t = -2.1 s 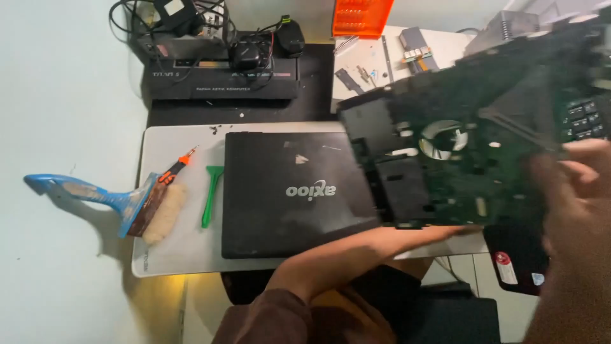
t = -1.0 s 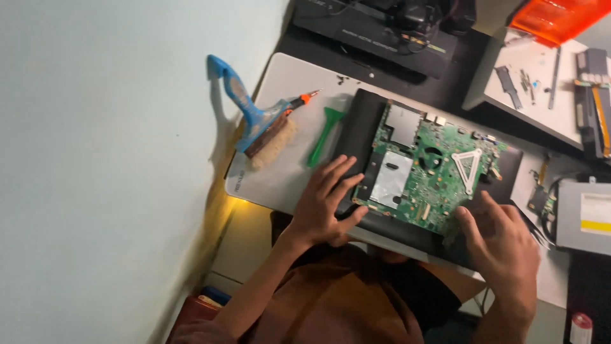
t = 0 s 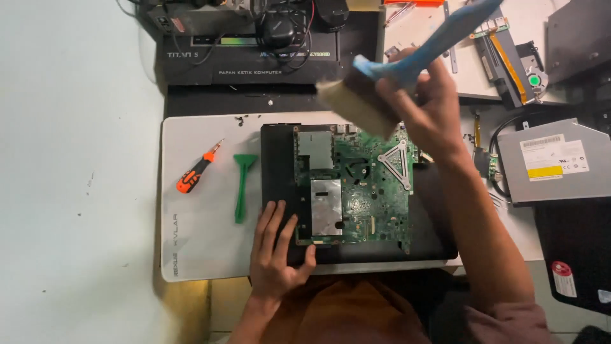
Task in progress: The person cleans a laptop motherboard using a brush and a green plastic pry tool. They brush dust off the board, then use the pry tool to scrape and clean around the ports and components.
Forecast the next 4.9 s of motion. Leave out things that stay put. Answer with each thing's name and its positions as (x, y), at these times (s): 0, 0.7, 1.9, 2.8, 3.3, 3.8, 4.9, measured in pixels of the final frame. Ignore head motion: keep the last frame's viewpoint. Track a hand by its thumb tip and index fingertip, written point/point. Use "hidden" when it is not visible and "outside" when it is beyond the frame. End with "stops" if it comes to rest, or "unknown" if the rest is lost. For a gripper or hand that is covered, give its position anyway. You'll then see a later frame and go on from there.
blue-handled brush: (396, 75) (487, 85) (425, 98) (460, 96) (422, 132) (225, 91) (253, 137)
green plastic pry tool: (243, 185) (243, 185) (243, 185) (243, 185) (243, 185) (243, 185) (439, 89)
left hand: (310, 244)/(297, 217) (358, 125)/(354, 108) (322, 112)/(324, 124) (321, 111)/(329, 127) (332, 103)/(338, 106) (220, 115)/(233, 110) (247, 148)/(234, 157)
right hand: (372, 96)/(383, 71) (463, 88)/(478, 76) (400, 104)/(410, 90) (439, 112)/(451, 96) (406, 153)/(416, 133) (252, 160)/(256, 168) (450, 102)/(439, 96)

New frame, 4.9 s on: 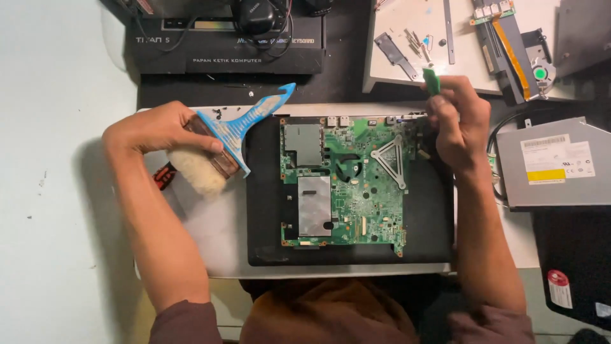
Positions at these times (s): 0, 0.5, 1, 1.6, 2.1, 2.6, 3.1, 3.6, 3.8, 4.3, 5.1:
blue-handled brush: (229, 134) (235, 147) stops
green plastic pry tool: (432, 84) (406, 123) (417, 120) (399, 122) (397, 123) (396, 123) (397, 122) (400, 120) (394, 121) (390, 119) (387, 121)
left hand: (223, 146)/(209, 155) (269, 95)/(245, 92) (366, 163)/(369, 122) stops
right hand: (443, 100)/(431, 93) (410, 122)/(411, 111) (406, 120)/(409, 126) (408, 99)/(404, 112) (410, 98)/(407, 118) (396, 100)/(406, 122) (407, 99)/(408, 122) (405, 110)/(404, 127) (409, 111)/(415, 128) (399, 106)/(407, 126) (394, 114)/(398, 127)

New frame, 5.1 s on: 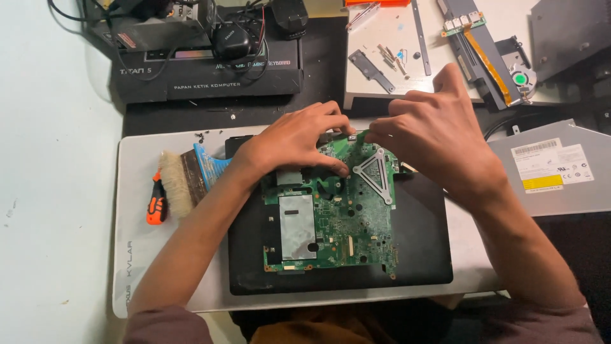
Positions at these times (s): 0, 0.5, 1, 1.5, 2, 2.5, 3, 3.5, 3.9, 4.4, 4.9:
green plastic pry tool: (368, 137) (378, 132) (369, 131) (368, 131) (368, 130) (367, 130) (390, 125) (382, 131) (390, 128) (388, 132) (385, 133)
right hand: (369, 128)/(375, 141) (367, 139)/(369, 133) (376, 134)/(383, 140) (378, 132)/(375, 139) (384, 114)/(398, 146) (372, 130)/(383, 140) (382, 130)/(394, 128) (398, 132)/(377, 120) (397, 139)/(369, 137) (394, 132)/(376, 145) (394, 135)/(369, 142)

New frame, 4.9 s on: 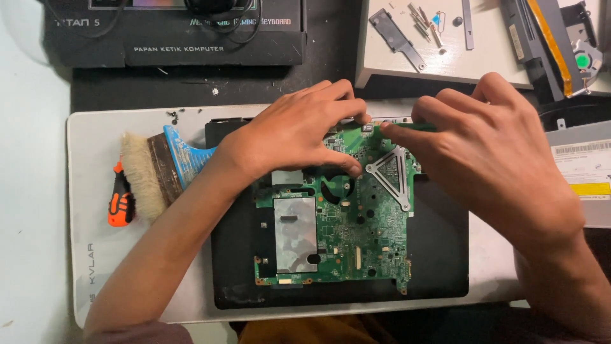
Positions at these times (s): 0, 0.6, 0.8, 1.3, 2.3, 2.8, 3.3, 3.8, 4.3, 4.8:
right hand: (423, 130)/(390, 137) (416, 114)/(395, 131) (417, 117)/(400, 137) (406, 125)/(395, 133) (424, 123)/(401, 136) (414, 122)/(397, 136) (416, 118)/(399, 142) (420, 116)/(402, 145) (415, 116)/(400, 143) (417, 123)/(399, 142)

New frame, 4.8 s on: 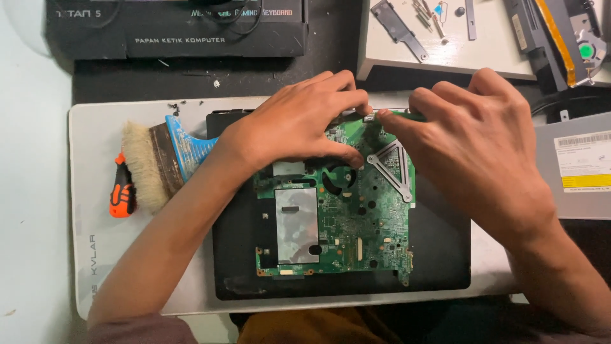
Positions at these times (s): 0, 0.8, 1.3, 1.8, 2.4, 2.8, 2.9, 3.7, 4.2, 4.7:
green plastic pry tool: (410, 117) (390, 123) (391, 121) (476, 77) (450, 85) (369, 121) (364, 122) (358, 122) stops
left hand: (360, 168)/(358, 120) (360, 167)/(358, 116) (361, 167)/(357, 118) (362, 162)/(382, 128) (359, 167)/(384, 109) (317, 142)/(326, 119) stops
right hand: (417, 114)/(399, 133) (413, 107)/(406, 143) (408, 106)/(417, 147) (449, 91)/(459, 73) (453, 89)/(443, 75) (385, 143)/(375, 130) (385, 142)/(379, 129) (390, 121)/(400, 144) (396, 117)/(401, 148) (390, 120)/(400, 146)

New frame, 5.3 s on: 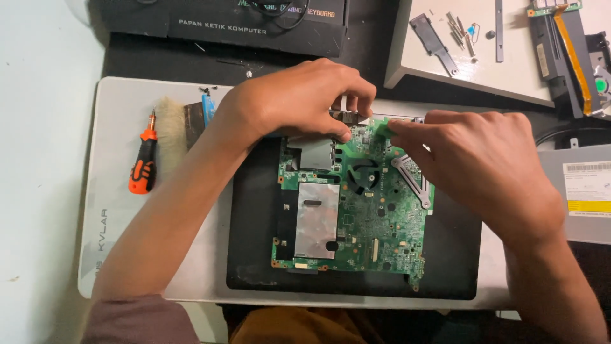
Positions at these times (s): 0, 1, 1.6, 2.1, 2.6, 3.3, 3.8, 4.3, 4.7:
green plastic pry tool: (387, 125) (383, 123) (390, 125) (516, 67) (566, 72) (542, 85) (499, 87) (472, 88) (466, 90)
left hand: (346, 139)/(356, 121) (345, 141)/(357, 121) (346, 138)/(360, 119) (338, 130)/(375, 138) (370, 140)/(369, 136) (434, 160)/(431, 154) outside (436, 338)/outside (383, 128)/(381, 113)
right hand: (409, 133)/(410, 146) (402, 135)/(402, 136) (413, 131)/(405, 129) (494, 68)/(499, 40) (555, 70)/(553, 40) (523, 94)/(514, 74) unknown

